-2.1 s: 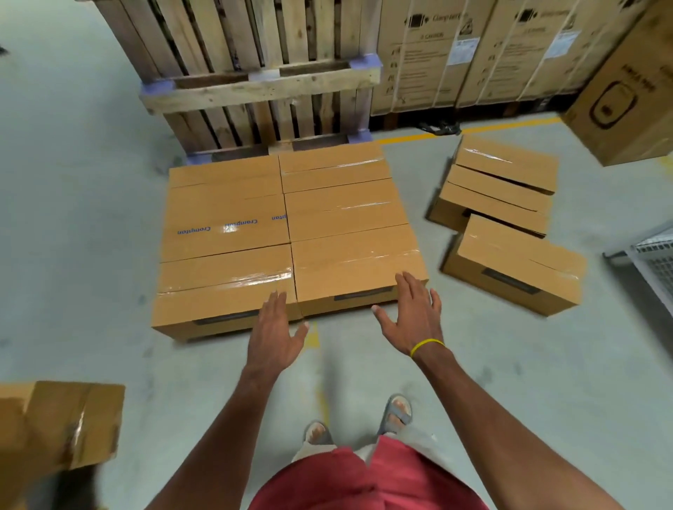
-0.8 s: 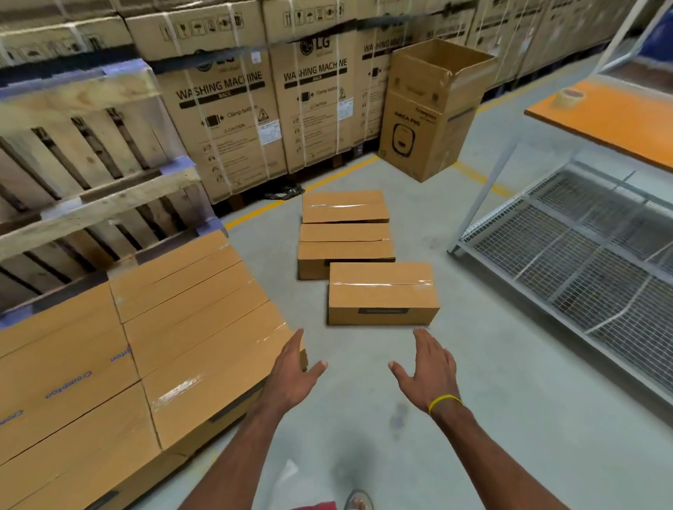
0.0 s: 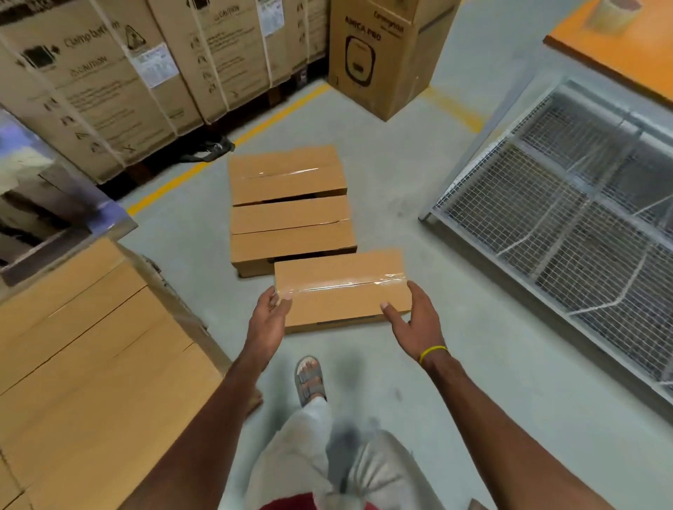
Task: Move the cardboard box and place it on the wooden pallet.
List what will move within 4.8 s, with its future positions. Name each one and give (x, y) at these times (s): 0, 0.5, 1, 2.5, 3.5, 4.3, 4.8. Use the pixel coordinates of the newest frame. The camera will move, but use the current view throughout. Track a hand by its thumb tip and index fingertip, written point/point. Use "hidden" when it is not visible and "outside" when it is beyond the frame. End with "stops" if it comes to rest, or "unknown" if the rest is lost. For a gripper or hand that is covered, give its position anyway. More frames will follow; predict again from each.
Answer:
taped brown Crompton cardboard box: (342, 287) (342, 287) (344, 290) outside outside (51, 437) (99, 441)
left hand: (287, 297)/(275, 287) (301, 277)/(295, 275) (298, 287)/(281, 295) outside outside outside outside
right hand: (384, 305)/(409, 284) (399, 266)/(407, 265) (397, 275)/(400, 284) (333, 406)/(316, 395) outside/(64, 506) (138, 386)/(139, 363) (174, 400)/(171, 381)

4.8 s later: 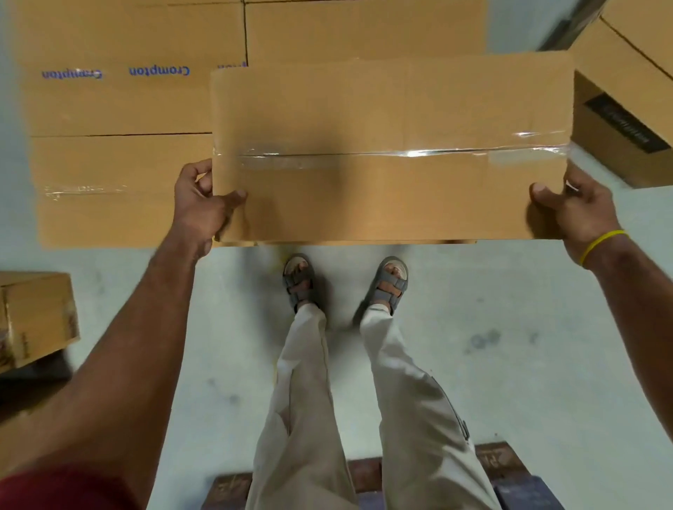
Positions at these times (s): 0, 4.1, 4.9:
taped brown Crompton cardboard box: (391, 152) (396, 167) (396, 167)
left hand: (242, 197)/(220, 170) (347, 211)/(341, 189) outside
right hand: (534, 188)/(542, 160) (629, 279)/(649, 269) outside

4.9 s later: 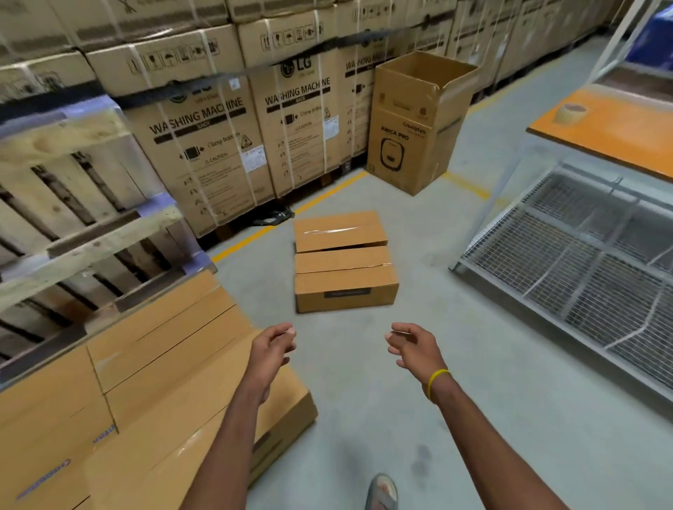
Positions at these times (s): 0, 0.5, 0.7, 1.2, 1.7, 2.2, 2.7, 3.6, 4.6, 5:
taped brown Crompton cardboard box: (345, 277) (345, 277) (345, 277) (345, 277) (345, 277) (345, 277) (346, 277) (339, 220) (246, 315) (131, 448)
left hand: (293, 332)/(294, 327) (335, 300)/(334, 296) (341, 273)/(338, 271) (331, 216)/(328, 217) (321, 201)/(319, 203) (318, 235)/(312, 239) (312, 265)/(303, 273) (276, 215)/(267, 216) (84, 417)/(66, 402) outside
right hand: (388, 337)/(390, 329) (441, 299)/(441, 293) (433, 275)/(435, 271) (392, 207)/(394, 205) (381, 191)/(383, 193) (380, 227)/(384, 228) (378, 254)/(387, 261) (392, 196)/(404, 191) (344, 246)/(353, 237) (258, 362)/(274, 343)

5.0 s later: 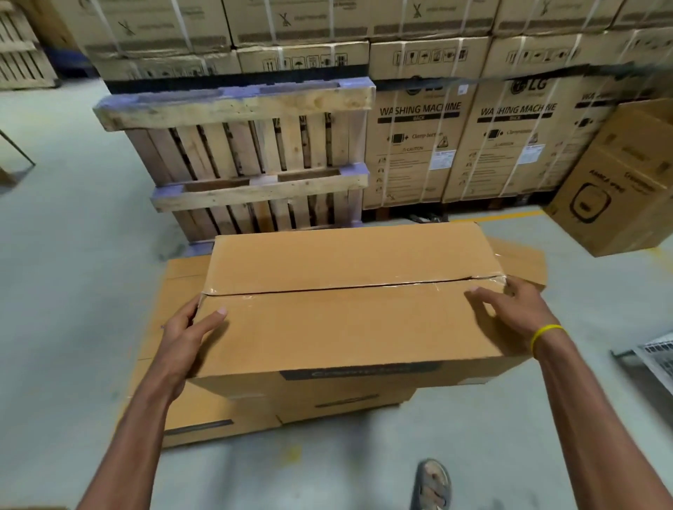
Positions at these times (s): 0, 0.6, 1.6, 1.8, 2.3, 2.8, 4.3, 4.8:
taped brown Crompton cardboard box: (352, 303) (229, 302) (101, 331) (124, 341) (152, 351) (154, 364) (157, 366) (178, 358)
left hand: (224, 309)/(224, 291) (106, 320)/(112, 311) (18, 343)/(21, 331) (47, 359)/(49, 345) (80, 367)/(83, 361) (83, 385)/(87, 373) (95, 385)/(97, 374) unknown
right hand: (470, 290)/(479, 286) (330, 269)/(352, 269) (184, 326)/(203, 318) (197, 335)/(226, 327) (227, 350)/(247, 339) (231, 365)/(250, 353) (240, 369)/(258, 356) (184, 380)/(208, 367)

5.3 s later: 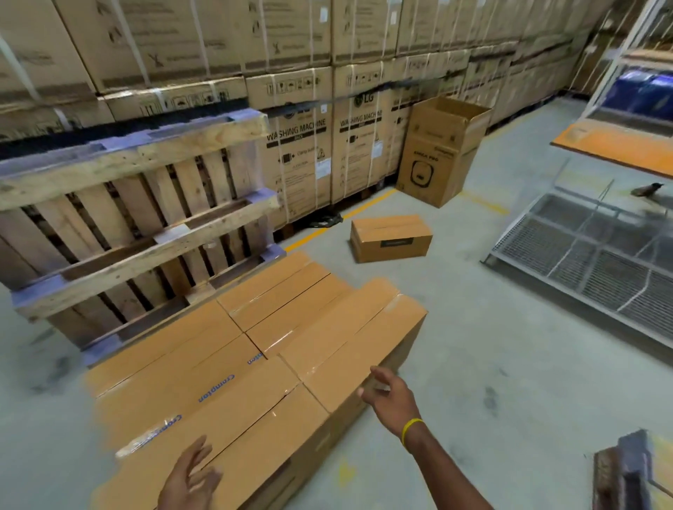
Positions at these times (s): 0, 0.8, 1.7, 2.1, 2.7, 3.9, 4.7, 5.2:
taped brown Crompton cardboard box: (390, 238) (390, 238) (390, 238) (390, 238) (390, 238) (392, 234) (386, 185) (383, 187)
left hand: (224, 473)/(217, 441) (493, 321)/(483, 301) (470, 215)/(460, 211) (461, 188)/(454, 186) (413, 170)/(408, 171) (371, 222)/(368, 226) (371, 174)/(363, 180) (373, 179)/(357, 185)
right hand: (357, 394)/(366, 370) (553, 332)/(557, 315) (512, 222)/(513, 218) (496, 194)/(495, 193) (450, 166)/(450, 168) (418, 215)/(421, 216) (419, 156)/(421, 158) (423, 155)/(422, 158)

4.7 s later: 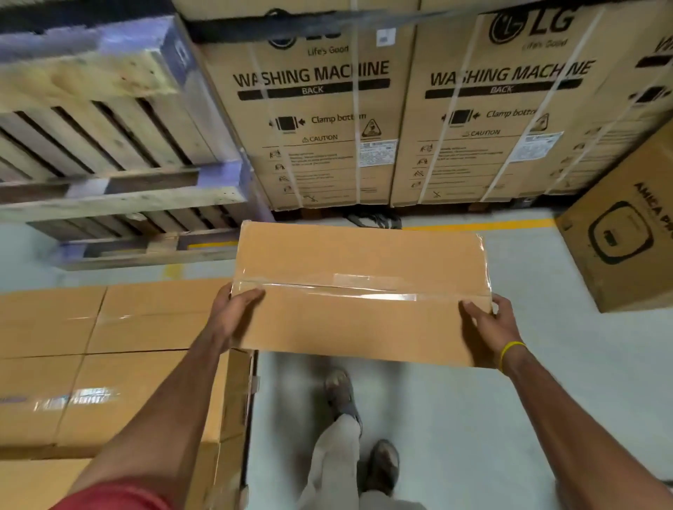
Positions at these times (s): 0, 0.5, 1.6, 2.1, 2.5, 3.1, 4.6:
taped brown Crompton cardboard box: (363, 294) (289, 327) (19, 401) (19, 378) (45, 374) (102, 386) (128, 393)
left hand: (264, 293)/(252, 289) (144, 364)/(127, 342) outside outside outside outside outside/(1, 430)
right hand: (461, 300)/(483, 295) (405, 345)/(422, 335) (62, 452)/(101, 408) (50, 454)/(107, 400) (51, 466)/(91, 406) (108, 455)/(157, 418) (138, 462)/(174, 421)

